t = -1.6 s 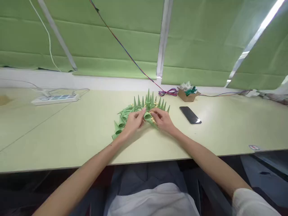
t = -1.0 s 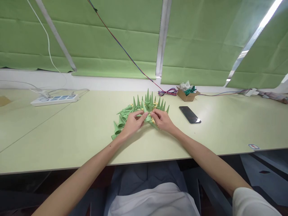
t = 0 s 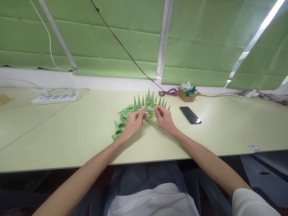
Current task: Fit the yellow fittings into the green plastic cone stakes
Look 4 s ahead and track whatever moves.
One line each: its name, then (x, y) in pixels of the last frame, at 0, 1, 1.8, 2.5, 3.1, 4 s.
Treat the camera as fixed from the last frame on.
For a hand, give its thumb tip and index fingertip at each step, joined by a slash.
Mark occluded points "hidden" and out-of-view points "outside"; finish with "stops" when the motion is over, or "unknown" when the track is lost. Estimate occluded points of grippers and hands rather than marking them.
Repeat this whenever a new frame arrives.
left hand: (144, 108)/(147, 119) (153, 118)/(149, 117) (149, 111)/(147, 119) (147, 107)/(148, 117) (151, 115)/(146, 119) (150, 117)/(149, 116)
right hand: (154, 109)/(154, 113) (153, 111)/(157, 118) (153, 110)/(154, 114) (152, 112)/(150, 116) (152, 112)/(154, 117) (150, 112)/(155, 119)

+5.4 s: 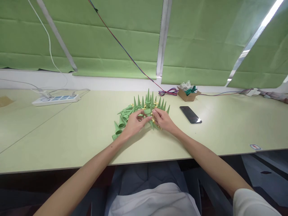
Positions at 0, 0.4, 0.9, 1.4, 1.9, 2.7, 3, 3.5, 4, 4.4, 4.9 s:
green plastic cone stake: (149, 115) (148, 113) (149, 113) (148, 116) (148, 113) (150, 111) (150, 114) (152, 118) (150, 117) (149, 118) (149, 121)
left hand: (153, 117)/(146, 118) (153, 116)/(147, 116) (147, 108)/(146, 118) (149, 110)/(150, 119) (151, 115)/(146, 120) (147, 109)/(147, 120) (150, 110)/(150, 122) (154, 118)/(149, 122) (155, 118)/(147, 121) (152, 114)/(150, 109) (153, 115)/(152, 111)

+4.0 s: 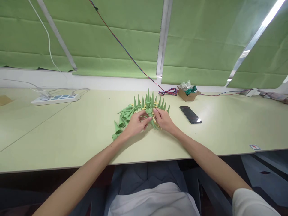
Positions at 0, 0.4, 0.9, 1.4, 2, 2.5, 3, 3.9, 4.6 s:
left hand: (155, 117)/(147, 120) (152, 114)/(150, 109) (153, 115)/(152, 110) (153, 116)/(155, 112) (153, 116)/(154, 113) (153, 116)/(153, 112) (153, 116)/(152, 111) (153, 117)/(155, 111) (153, 117)/(155, 112)
right hand: (153, 109)/(157, 117) (151, 111)/(155, 119) (148, 113)/(154, 121) (149, 113)/(153, 121) (147, 114)/(153, 123) (148, 114)/(152, 123) (148, 114)/(151, 122) (149, 113)/(154, 121) (148, 114)/(154, 121)

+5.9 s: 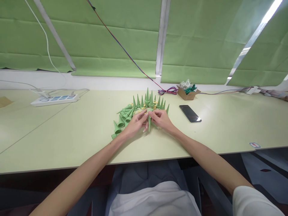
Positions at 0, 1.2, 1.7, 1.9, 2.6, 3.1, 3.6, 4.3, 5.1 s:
green plastic cone stake: (149, 121) (147, 119) (144, 123) (146, 125) (146, 130) stops
left hand: (151, 113)/(154, 111) (149, 111)/(146, 110) (147, 114)/(147, 114) (148, 117)/(148, 116) (148, 120)/(149, 121) (148, 117)/(149, 118) stops
right hand: (148, 112)/(155, 121) (148, 112)/(154, 120) (155, 105)/(159, 115) (155, 106)/(158, 116) (157, 113)/(153, 112) (156, 116)/(152, 114) (155, 117)/(153, 116) (156, 116)/(155, 117) (150, 114)/(150, 115)

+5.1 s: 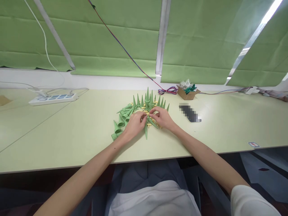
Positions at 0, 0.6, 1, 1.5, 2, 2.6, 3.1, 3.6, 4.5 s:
green plastic cone stake: (146, 130) (146, 130) (146, 130) (146, 130) (146, 130) (146, 130) (146, 130) (144, 124) (145, 124)
left hand: (146, 116)/(149, 118) (148, 118)/(150, 119) (147, 116)/(149, 117) (147, 114)/(148, 117) (147, 113)/(147, 118) (147, 118)/(148, 118) (147, 120)/(148, 120) (143, 113)/(146, 111) (144, 114)/(146, 112)

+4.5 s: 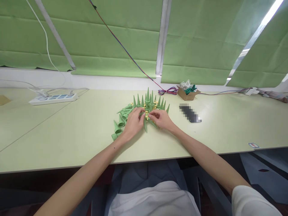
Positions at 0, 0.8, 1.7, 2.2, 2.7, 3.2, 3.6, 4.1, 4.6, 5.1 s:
green plastic cone stake: (145, 124) (145, 119) stops
left hand: (144, 114)/(146, 112) (148, 118)/(147, 112) stops
right hand: (149, 116)/(148, 118) (148, 116)/(149, 116) (149, 115)/(149, 118) (150, 111)/(156, 120) (148, 115)/(149, 116) (149, 113)/(155, 121) (148, 114)/(150, 117) (149, 114)/(155, 120) (149, 113)/(152, 118) (149, 114)/(154, 120)

